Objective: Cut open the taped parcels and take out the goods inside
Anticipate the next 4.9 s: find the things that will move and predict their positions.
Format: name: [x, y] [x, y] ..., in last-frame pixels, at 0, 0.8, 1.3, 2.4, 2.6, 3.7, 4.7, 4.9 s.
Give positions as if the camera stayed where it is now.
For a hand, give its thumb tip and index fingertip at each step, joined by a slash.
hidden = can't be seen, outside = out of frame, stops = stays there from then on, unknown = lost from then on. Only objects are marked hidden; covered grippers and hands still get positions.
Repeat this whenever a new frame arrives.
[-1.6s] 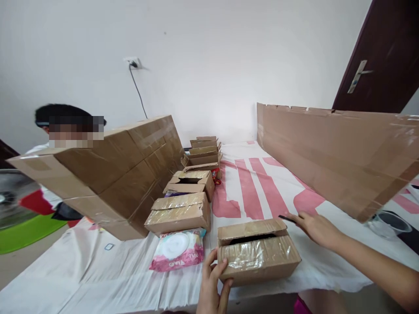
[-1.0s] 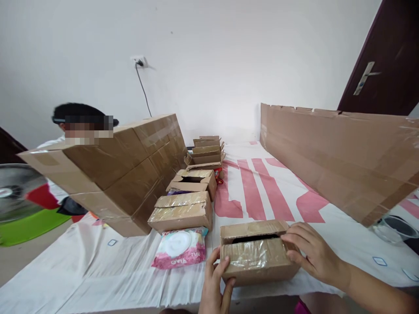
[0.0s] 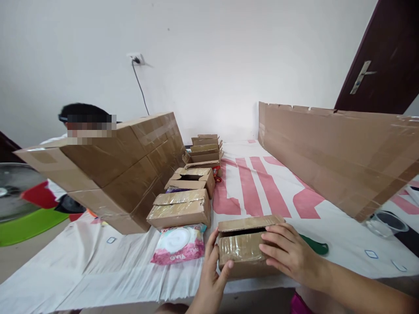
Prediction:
right hand: [269, 257]/[261, 248] [274, 258]/[264, 257] [264, 259]/[261, 258] [259, 248]/[261, 249] [255, 246]/[262, 248] [264, 244]/[263, 249] [249, 271]/[253, 273] [250, 268]/[261, 269]

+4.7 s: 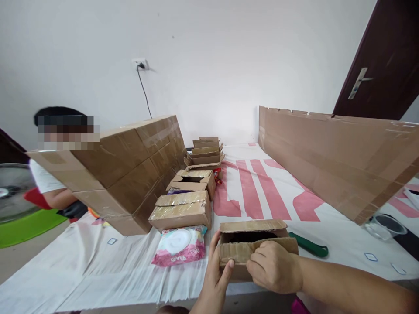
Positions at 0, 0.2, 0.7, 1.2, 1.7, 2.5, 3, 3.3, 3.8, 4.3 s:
strip of clear tape: hidden hidden hidden hidden [243, 256] [263, 262] [280, 221] [282, 213] hidden hidden
right hand: [249, 271]/[253, 273] [251, 268]/[261, 269] [259, 246]/[258, 250] [258, 267]/[256, 279] [250, 251]/[249, 260] [274, 285]/[277, 289] [292, 235]/[304, 245] [282, 213]/[284, 214] [256, 224]/[254, 226] [255, 223]/[255, 226]

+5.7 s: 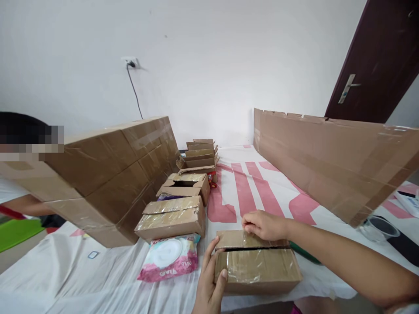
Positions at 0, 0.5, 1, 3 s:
left hand: [223, 268]/[225, 250] [224, 268]/[226, 250] [225, 264]/[227, 248] [226, 260]/[226, 243]
right hand: [245, 227]/[245, 233] [245, 231]/[245, 232] [251, 216]/[252, 219] unknown

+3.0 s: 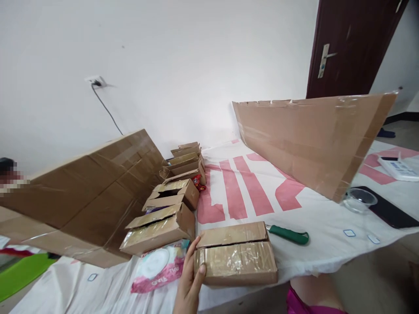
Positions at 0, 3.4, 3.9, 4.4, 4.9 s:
small taped cardboard box with notched flap: [234, 254] [246, 272] [251, 267] [251, 268] [225, 254]
green and white drink carton: hidden [230, 277] [239, 269] [237, 268] [237, 206]
left hand: [201, 262]/[204, 245] outside/[206, 306] outside/[207, 305] outside/[209, 300] [175, 306]/[183, 287]

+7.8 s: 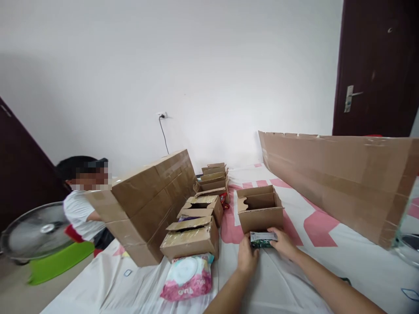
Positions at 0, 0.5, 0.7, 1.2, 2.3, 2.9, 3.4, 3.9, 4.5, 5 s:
small taped cardboard box with notched flap: [260, 209] [260, 209] [260, 209] [260, 209] [260, 209] [260, 209] [257, 209] [229, 238] [226, 242] [202, 257]
green and white drink carton: [263, 239] [262, 240] [262, 239] [262, 239] [262, 240] [263, 241] [264, 236] [246, 269] [245, 273] [228, 285]
pink wet wipes pack: [188, 277] [188, 277] [189, 275] [190, 265] [193, 231] [194, 227] stops
cardboard box with yellowish tape: [190, 238] [190, 238] [190, 238] [192, 232] [194, 211] stops
cardboard box with half-open flaps: [200, 208] [200, 208] [200, 208] [202, 206] [208, 194] stops
left hand: [255, 252]/[251, 234] [227, 288]/[226, 270] [194, 291]/[183, 274] [193, 281]/[186, 261] [198, 242]/[190, 229] [251, 256]/[243, 234] [256, 246]/[251, 234] [229, 276]/[224, 271] [231, 293]/[218, 275] unknown
right hand: [274, 242]/[267, 230] [270, 244]/[271, 229] [270, 245]/[271, 230] [270, 245]/[271, 231] [270, 245]/[270, 231] [276, 249]/[272, 232] [277, 246]/[273, 232] [262, 276]/[254, 256] [259, 278]/[253, 246] [245, 293]/[233, 257]

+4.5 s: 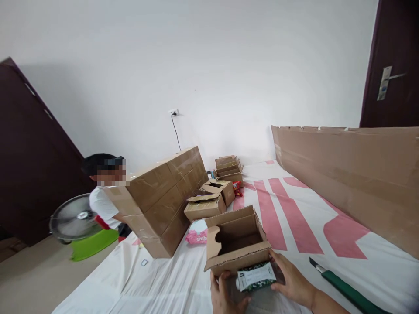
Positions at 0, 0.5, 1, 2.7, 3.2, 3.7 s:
small taped cardboard box with notched flap: [237, 242] [212, 255] [192, 244] [195, 245] stops
green and white drink carton: [257, 277] [239, 288] [207, 280] [189, 280] hidden hidden
right hand: [272, 284]/[265, 249] [256, 297]/[244, 258] [220, 292]/[219, 261] [212, 208]/[210, 207] unknown

